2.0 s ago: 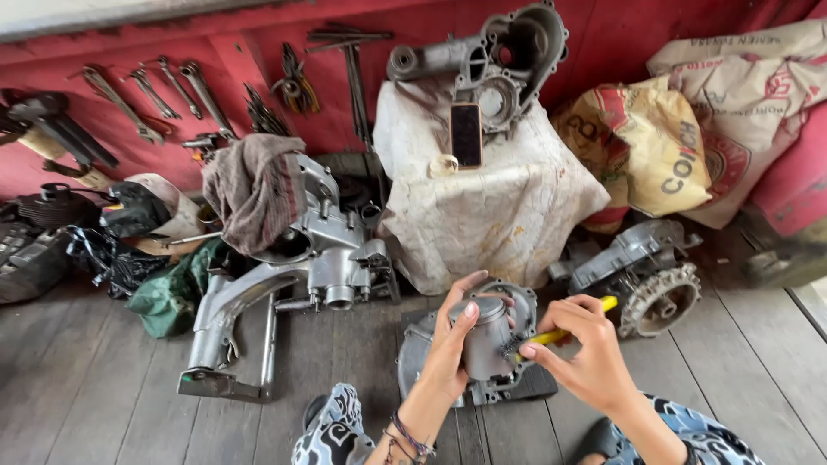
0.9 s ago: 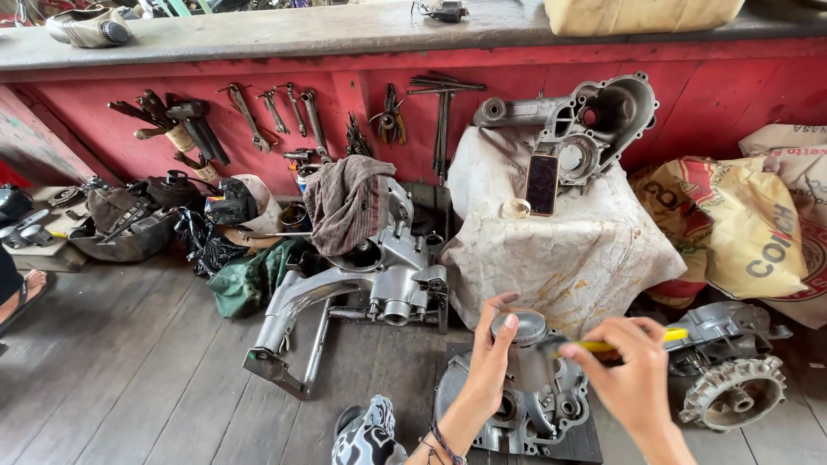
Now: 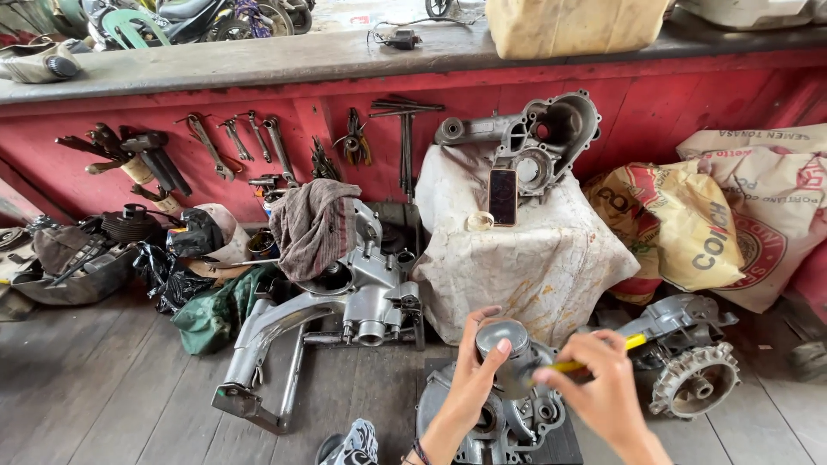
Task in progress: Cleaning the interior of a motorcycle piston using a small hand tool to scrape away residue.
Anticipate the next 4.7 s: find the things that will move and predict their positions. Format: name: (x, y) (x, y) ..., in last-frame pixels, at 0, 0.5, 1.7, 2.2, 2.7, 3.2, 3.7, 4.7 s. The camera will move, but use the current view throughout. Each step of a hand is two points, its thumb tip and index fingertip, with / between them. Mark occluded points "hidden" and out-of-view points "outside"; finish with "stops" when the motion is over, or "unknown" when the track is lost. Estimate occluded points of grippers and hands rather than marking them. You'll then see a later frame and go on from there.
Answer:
silver metal piston: (509, 357) (515, 366) (516, 365) (510, 360) (493, 354) (492, 356) (490, 344) (496, 343)
yellow-handled wire brush: (585, 359) (606, 356) (599, 355) (588, 350) (564, 366) (579, 355) (569, 362) (587, 359)
left hand: (509, 342)/(503, 312) (512, 348)/(507, 314) (512, 344)/(508, 314) (500, 337)/(500, 309) (486, 343)/(489, 308) (480, 327)/(497, 316) (468, 322)/(479, 300) (477, 325)/(484, 302)
right hand: (535, 375)/(556, 371) (556, 364)/(577, 368) (552, 364)/(577, 369) (537, 364)/(560, 364) (512, 387)/(535, 382) (526, 374)/(555, 374) (514, 381)/(537, 380) (524, 377)/(552, 373)

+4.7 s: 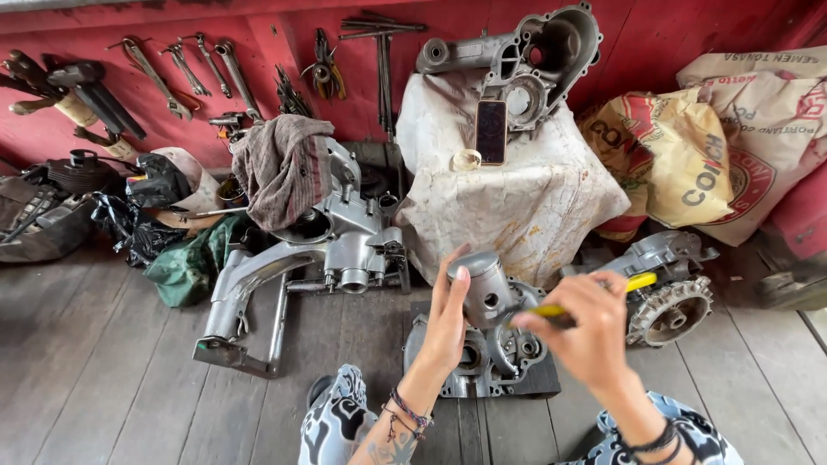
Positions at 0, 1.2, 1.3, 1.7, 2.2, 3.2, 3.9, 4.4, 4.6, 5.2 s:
yellow-handled wire brush: (579, 302) (567, 311) (585, 300) (595, 295) (573, 306) (573, 303) (575, 302) (562, 309) (575, 299) (570, 304)
left hand: (464, 270)/(470, 245) (478, 278)/(467, 250) (479, 281)/(467, 252) (481, 286)/(472, 252) (470, 277)/(463, 255) (464, 275)/(448, 267) (464, 276)/(458, 257) (465, 273)/(450, 262) (468, 277)/(466, 253) (467, 284)/(464, 268)
right hand: (513, 323)/(541, 317) (492, 338)/(531, 329) (511, 322)/(545, 315) (525, 310)/(562, 310) (508, 331)/(533, 322) (509, 322)/(534, 321) (513, 320)/(540, 319) (497, 331)/(533, 329) (513, 318)/(538, 316) (512, 324)/(537, 319)

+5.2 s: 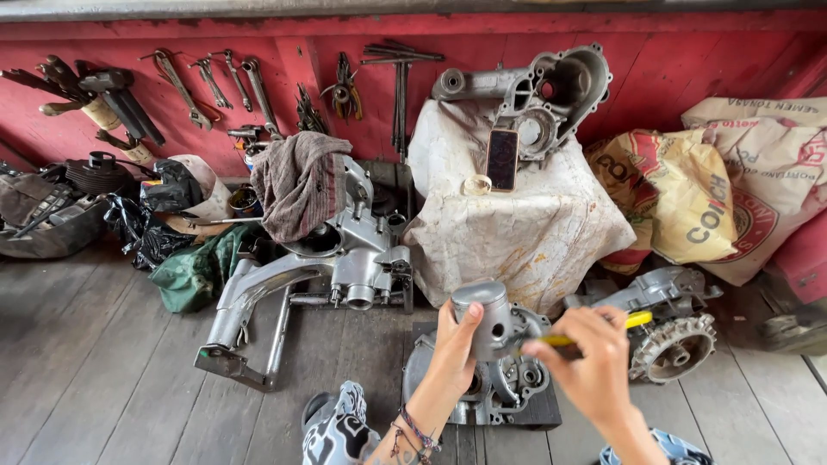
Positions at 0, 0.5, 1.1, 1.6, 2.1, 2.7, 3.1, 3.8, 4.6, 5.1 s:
silver metal piston: (487, 319) (495, 322) (506, 328) (505, 328) (510, 333) (510, 337) (475, 305) (487, 317) (501, 327) (497, 326)
yellow-handled wire brush: (580, 335) (595, 323) (599, 327) (578, 336) (584, 339) (599, 329) (574, 345) (547, 355) (586, 349) (571, 367)
left hand: (478, 308)/(473, 292) (493, 312)/(498, 288) (503, 317)/(510, 295) (493, 302)/(506, 288) (504, 309)/(515, 292) (499, 304)/(520, 298) (434, 275)/(478, 271) (477, 291)/(499, 284) (481, 291)/(518, 288) (492, 305)/(508, 297)
right hand: (523, 351)/(546, 347) (540, 331)/(566, 333) (539, 340)/(570, 341) (520, 361)/(537, 349) (527, 362)/(548, 354) (546, 342)/(565, 338) (537, 350)/(540, 356) (546, 361)/(534, 342) (574, 357)/(565, 353) (545, 356)/(560, 385)

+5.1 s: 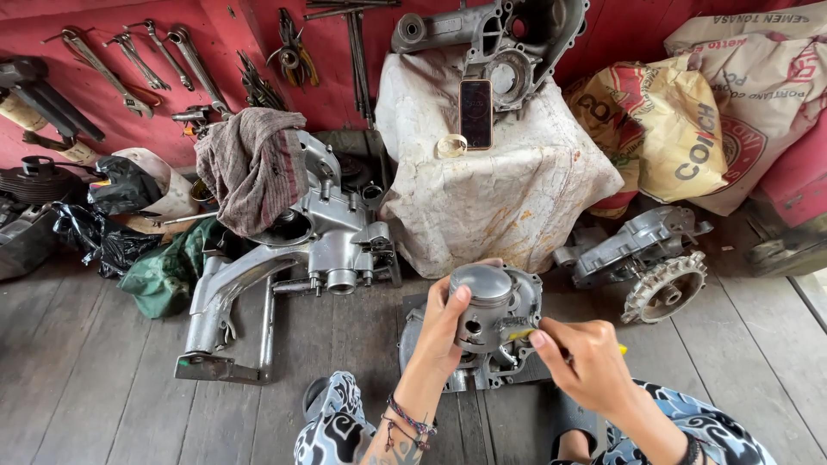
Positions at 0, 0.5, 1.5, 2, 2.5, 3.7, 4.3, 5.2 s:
silver metal piston: (481, 307) (470, 308) (450, 292) (454, 290) (454, 294) (478, 314) (472, 313) (477, 330)
yellow-handled wire brush: (563, 341) (534, 360) (525, 344) (520, 348) (566, 312) (562, 291) (559, 297) (575, 297)
left hand: (472, 288)/(491, 272) (452, 272)/(492, 281) (457, 285)/(447, 253) (459, 281)/(446, 256) (421, 288)/(441, 253) (451, 274)/(500, 270) (458, 293)/(480, 263) (439, 303)/(490, 250)
right hand: (535, 334)/(554, 360) (508, 359)/(531, 377) (495, 341)/(509, 355) (489, 345)/(510, 360) (532, 298)/(533, 317) (514, 310)/(524, 310) (505, 319)/(526, 313) (527, 319)/(544, 312)

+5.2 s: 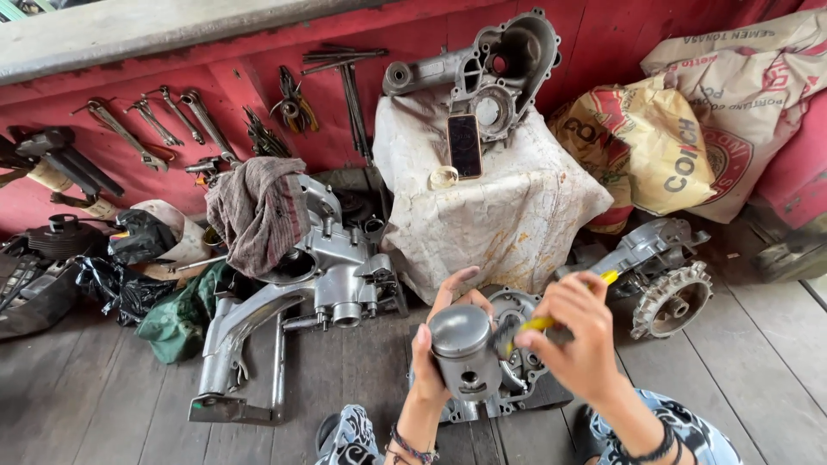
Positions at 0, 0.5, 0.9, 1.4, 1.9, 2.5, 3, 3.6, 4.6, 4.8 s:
silver metal piston: (467, 350) (469, 347) (474, 351) (473, 339) (465, 339) (475, 320) (468, 326) (471, 316) (462, 317) (461, 318)
yellow-handled wire brush: (558, 313) (560, 308) (562, 305) (566, 301) (542, 327) (545, 317) (570, 301) (570, 300) (559, 316) (569, 306)
left hand: (426, 326)/(476, 273) (435, 326)/(473, 274) (452, 330)/(481, 278) (441, 320)/(456, 263) (442, 320)/(457, 264) (450, 310)/(476, 283) (461, 335)/(473, 281) (444, 313)/(463, 268) (481, 330)/(457, 283) (464, 321)/(455, 282)
right hand: (513, 337)/(532, 330) (520, 321)/(533, 330) (525, 319)/(536, 324) (519, 320)/(537, 317) (501, 358)/(532, 347) (496, 347)/(526, 337) (513, 316)/(536, 319) (513, 318)/(536, 319) (493, 346)/(520, 326) (505, 335)/(531, 323)

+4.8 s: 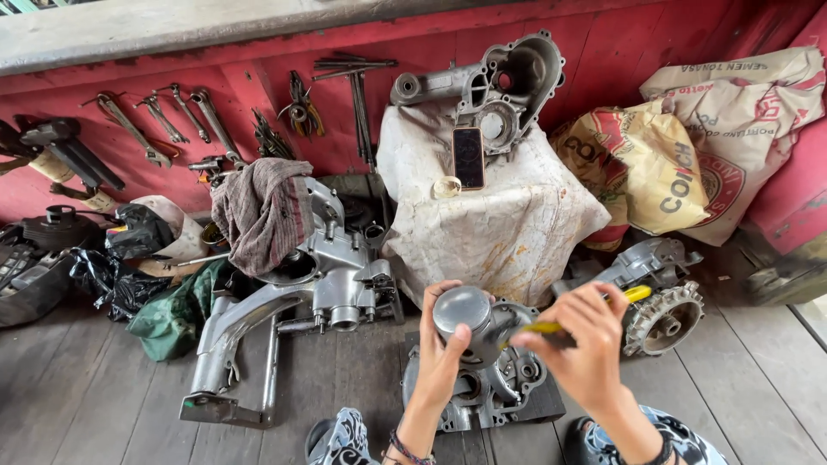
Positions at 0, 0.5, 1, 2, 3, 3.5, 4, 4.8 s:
silver metal piston: (467, 324) (478, 317) (476, 320) (486, 322) (474, 325) (481, 329) (465, 320) (469, 329)
yellow-handled wire brush: (572, 316) (587, 310) (568, 319) (583, 310) (564, 330) (567, 320) (545, 332) (534, 344)
left hand: (470, 327)/(461, 289) (473, 324)/(460, 272) (470, 328)/(473, 280) (461, 315)/(473, 279) (466, 327)/(471, 287) (474, 323)/(479, 290) (455, 307)/(459, 283) (476, 318)/(469, 303)
right hand: (510, 342)/(534, 332) (524, 329)/(548, 318) (513, 345)/(537, 335) (525, 327)/(546, 322) (505, 357)/(533, 350) (510, 342)/(538, 340) (490, 364)/(519, 352) (479, 383)/(513, 366)

